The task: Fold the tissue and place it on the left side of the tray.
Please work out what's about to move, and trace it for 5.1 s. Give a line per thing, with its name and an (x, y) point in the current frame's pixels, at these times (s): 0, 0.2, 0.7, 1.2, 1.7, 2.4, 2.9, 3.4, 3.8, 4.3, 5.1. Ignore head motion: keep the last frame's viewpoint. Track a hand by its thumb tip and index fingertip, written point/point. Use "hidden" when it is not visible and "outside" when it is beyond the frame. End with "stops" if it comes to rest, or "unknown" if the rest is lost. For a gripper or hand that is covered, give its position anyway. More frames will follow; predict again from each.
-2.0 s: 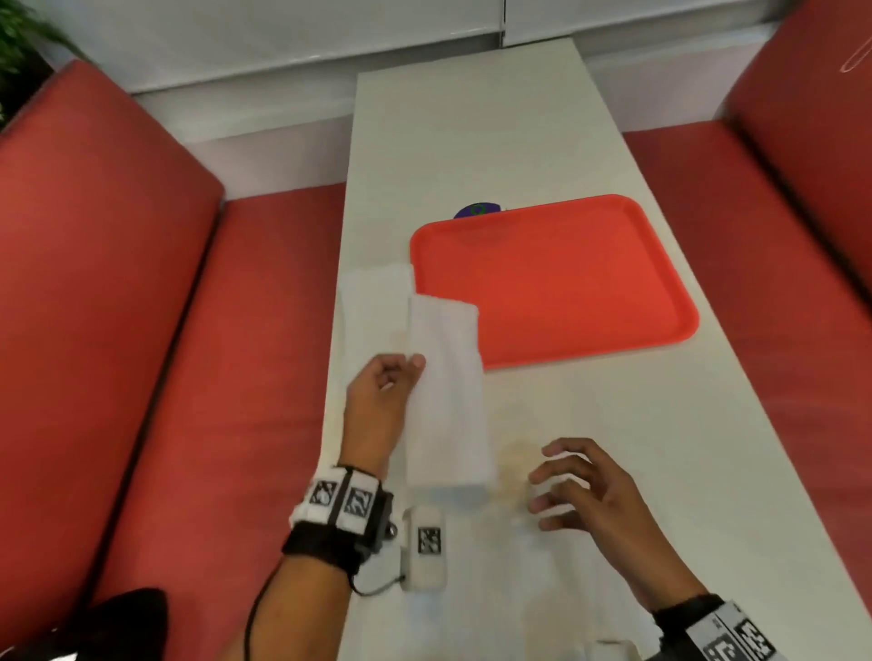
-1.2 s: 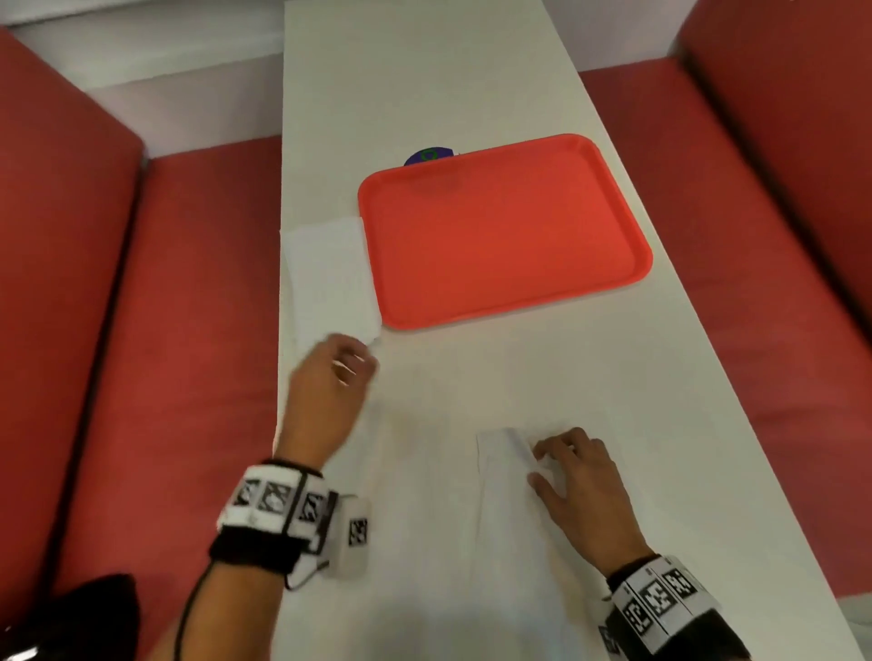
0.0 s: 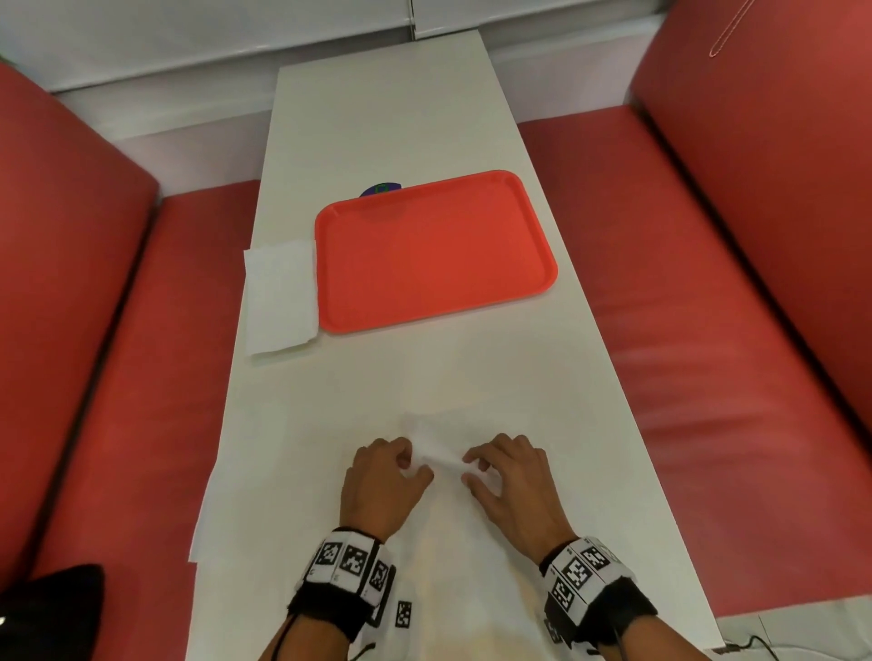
white paper tissue: (456, 504) (442, 500) (447, 518) (464, 465) (492, 452) (285, 291) stops
white paper tissue: hidden hidden hidden hidden hidden (422, 431) (422, 431) (482, 409) (500, 408) (528, 410) (317, 318)
left hand: (428, 464)/(408, 473) (406, 475)/(391, 473) (406, 481)/(393, 485) (403, 468)/(394, 467) (427, 432)/(439, 424) (241, 280)/(246, 284) (250, 296)/(247, 288) (444, 387)/(445, 386) (464, 398)/(453, 381) (532, 437)/(515, 421) (289, 316)/(285, 329)
right hand: (466, 475)/(463, 463) (457, 495)/(471, 449) (475, 484)/(487, 474) (488, 410)/(488, 410) (467, 406)/(464, 384) (489, 446)/(541, 427) (501, 426)/(520, 420) (512, 364)/(515, 364) (545, 403)/(545, 384) (546, 405)/(525, 380) (428, 424)/(422, 431)

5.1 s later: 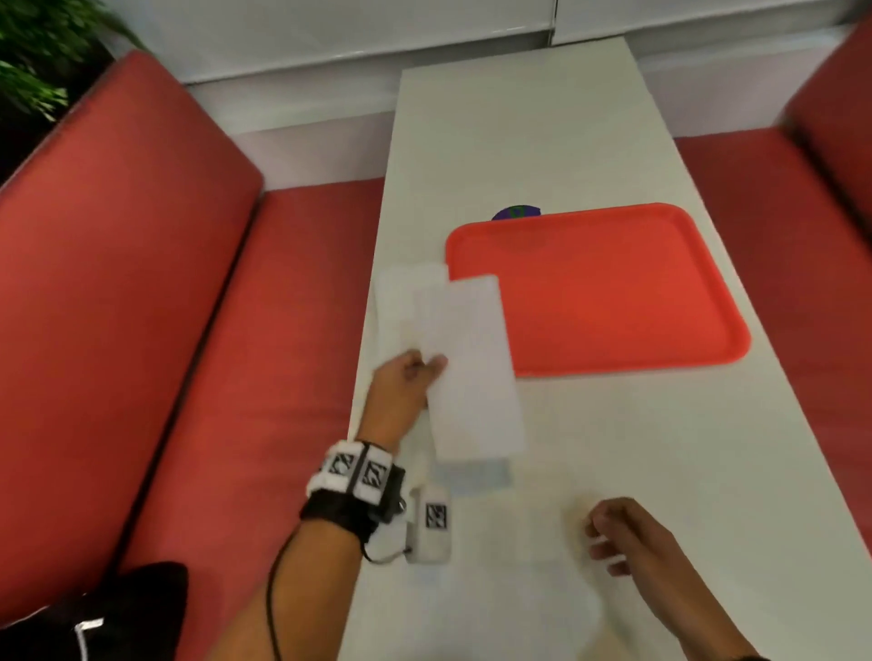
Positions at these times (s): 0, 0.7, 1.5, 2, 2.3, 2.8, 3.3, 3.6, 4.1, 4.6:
white paper tissue: (470, 368) (411, 325) (411, 325) (411, 325) (411, 325) (411, 325) (411, 325) hidden hidden hidden
white paper tissue: hidden (474, 589) outside (816, 614) (775, 577) (802, 583) (479, 405) (414, 319) (405, 320) (405, 320)
white paper tissue: hidden hidden hidden hidden hidden hidden hidden (477, 554) (477, 554) (569, 597)
left hand: (444, 364)/(439, 380) (367, 350)/(360, 344) (581, 576)/(550, 526) (775, 561)/(755, 534) (735, 542)/(720, 523) (813, 577)/(775, 552) (453, 381)/(440, 407) (388, 294)/(382, 313) (385, 369)/(374, 355) (511, 588)/(508, 544)
right hand: (602, 520)/(594, 528) (505, 586)/(540, 539) (744, 613)/(752, 618) outside/(857, 541) (840, 582)/(836, 547) (839, 544)/(782, 505) (564, 536)/(581, 525) (516, 573)/(556, 548) (541, 559)/(547, 531) (592, 567)/(611, 540)

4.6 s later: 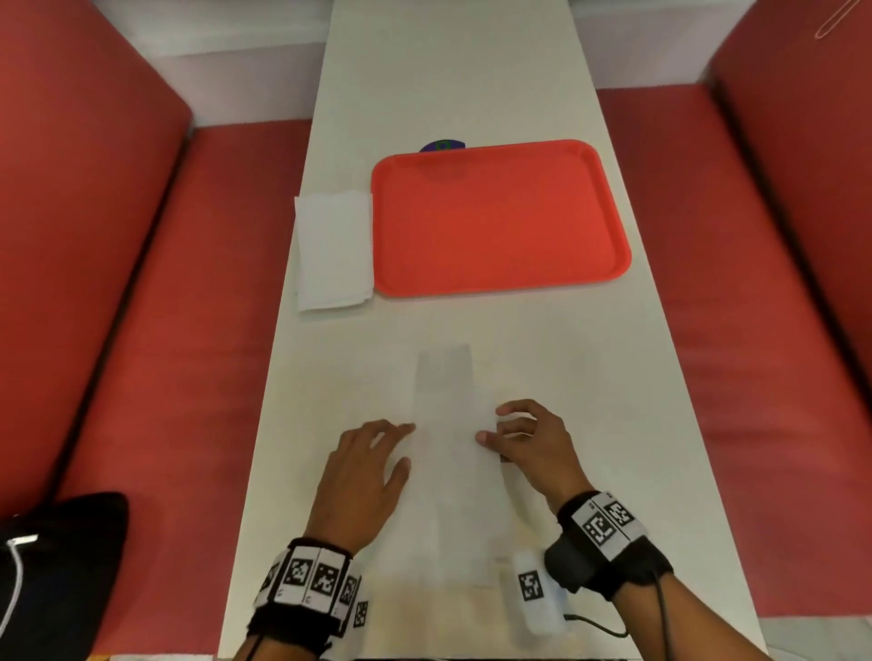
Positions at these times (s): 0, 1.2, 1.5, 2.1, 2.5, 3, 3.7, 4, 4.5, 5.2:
white paper tissue: (456, 463) (617, 433) (614, 427) (353, 270) (336, 254) (330, 247) stops
white paper tissue: hidden hidden hidden (395, 465) (395, 465) (395, 465) (550, 418) (536, 419) (542, 444) (367, 300)
left hand: (406, 457)/(410, 428) (559, 393)/(560, 385) (634, 406)/(622, 393) (319, 248)/(322, 265) (305, 229)/(299, 242) (368, 377)/(372, 365) (548, 431)/(542, 400) (535, 400)/(516, 379) (589, 435)/(562, 429) (335, 291)/(333, 298)
right hand: (475, 437)/(495, 419) (713, 389)/(704, 386) (654, 372)/(645, 366) (444, 418)/(467, 396) (421, 436)/(438, 412) (440, 411)/(472, 431) (614, 367)/(648, 408) (634, 410)/(602, 385) (600, 388)/(561, 396) (441, 396)/(462, 391)

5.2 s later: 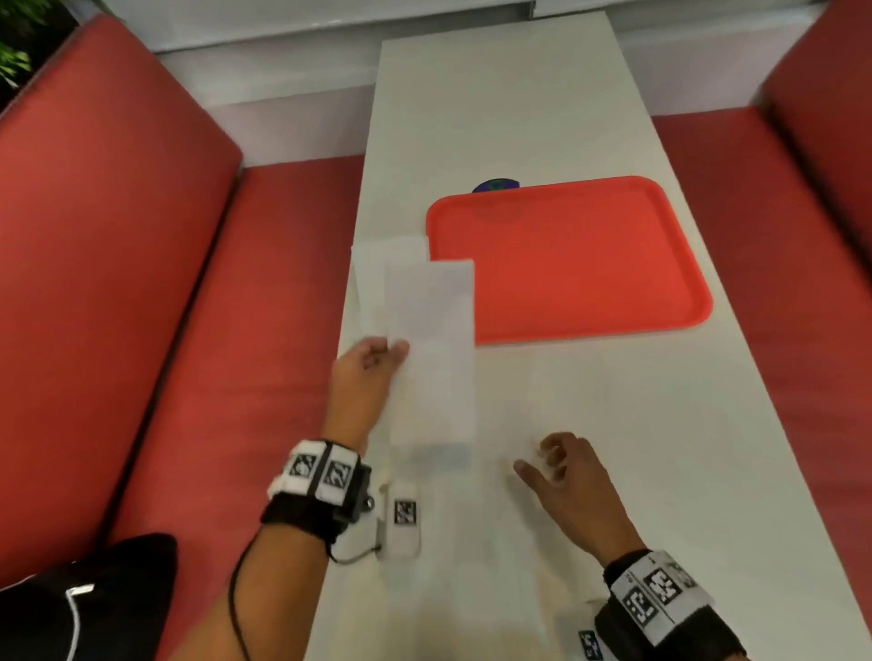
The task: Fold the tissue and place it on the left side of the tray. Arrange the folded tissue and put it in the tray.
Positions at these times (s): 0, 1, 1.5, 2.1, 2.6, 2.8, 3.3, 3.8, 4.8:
white paper tissue: (432, 352) (394, 297) (394, 297) (394, 297) (394, 297) (394, 297) hidden hidden hidden
white paper tissue: (477, 525) (486, 472) (686, 487) (849, 514) (660, 473) (517, 405) (385, 279) hidden hidden
stack of folded white tissues: (381, 297) (381, 297) (381, 297) (381, 297) (381, 297) (381, 297) (381, 297) (396, 296) (536, 445)
left hand: (407, 349)/(405, 357) (434, 456)/(400, 430) (586, 428)/(624, 434) (731, 430)/(708, 446) (589, 425)/(575, 417) (479, 367)/(477, 388) (359, 261)/(354, 273) (386, 281)/(369, 290) (530, 442)/(519, 392)
right hand: (517, 461)/(538, 453) (537, 468)/(540, 473) (721, 453)/(748, 469) (847, 483)/outside (658, 446)/(691, 372) (535, 389)/(561, 324) (421, 292)/(431, 276) (414, 298)/(430, 286) (551, 429)/(573, 369)

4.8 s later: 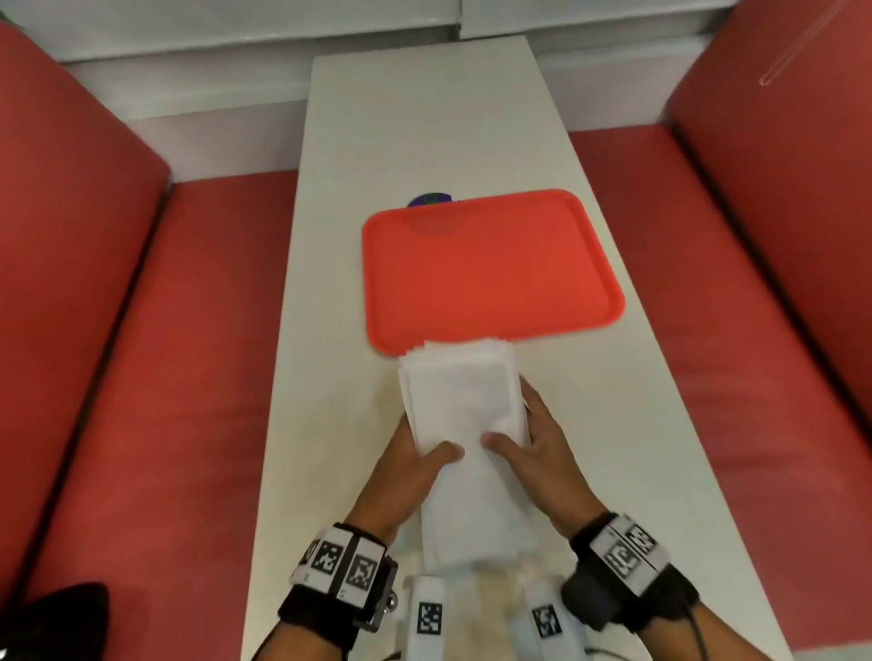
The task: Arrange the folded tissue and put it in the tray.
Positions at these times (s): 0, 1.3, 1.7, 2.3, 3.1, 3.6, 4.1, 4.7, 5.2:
stack of folded white tissues: (467, 450) (539, 462) (497, 455) (529, 447) (527, 488) (544, 455) (567, 457) (543, 452) (527, 451)
left hand: (461, 447)/(450, 400) (528, 485)/(489, 434) (451, 441)/(435, 415) (488, 462)/(465, 420) (481, 520)/(479, 478) (541, 481)/(520, 432) (562, 503)/(539, 432) (538, 486)/(515, 443) (522, 455)/(506, 431)
right hand: (479, 433)/(498, 374) (570, 475)/(569, 437) (601, 479)/(562, 457) (581, 477)/(571, 426) (578, 486)/(577, 461) (536, 547)/(529, 385) (574, 442)/(563, 393) (566, 481)/(558, 439) (565, 436)/(599, 396)

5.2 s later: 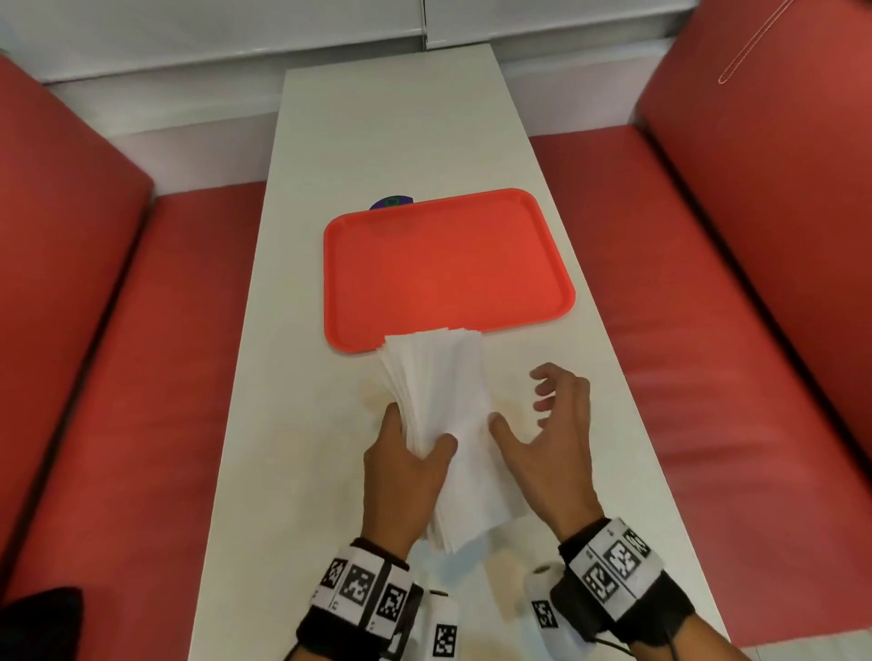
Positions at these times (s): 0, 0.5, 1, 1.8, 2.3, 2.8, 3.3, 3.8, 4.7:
stack of folded white tissues: (452, 433) (465, 445) (467, 451) (448, 398) (367, 258) (374, 263) (372, 279) (368, 275) (363, 256)
stack of folded white tissues: hidden hidden hidden (491, 383) (466, 178) (458, 197) (441, 258) (437, 256) (430, 242)
left hand: (449, 438)/(434, 416) (467, 428)/(457, 429) (472, 430)/(458, 425) (456, 385)/(458, 351) (338, 249)/(348, 227) (345, 256)/(354, 238) (359, 269)/(346, 252) (395, 327)/(391, 272) (374, 326)/(391, 275)
right hand: (489, 419)/(521, 379) (482, 424)/(460, 417) (473, 444)/(464, 424) (488, 402)/(473, 370) (500, 222)/(497, 170) (484, 209)/(487, 166) (415, 282)/(463, 234) (413, 307)/(443, 246) (430, 293)/(433, 229)

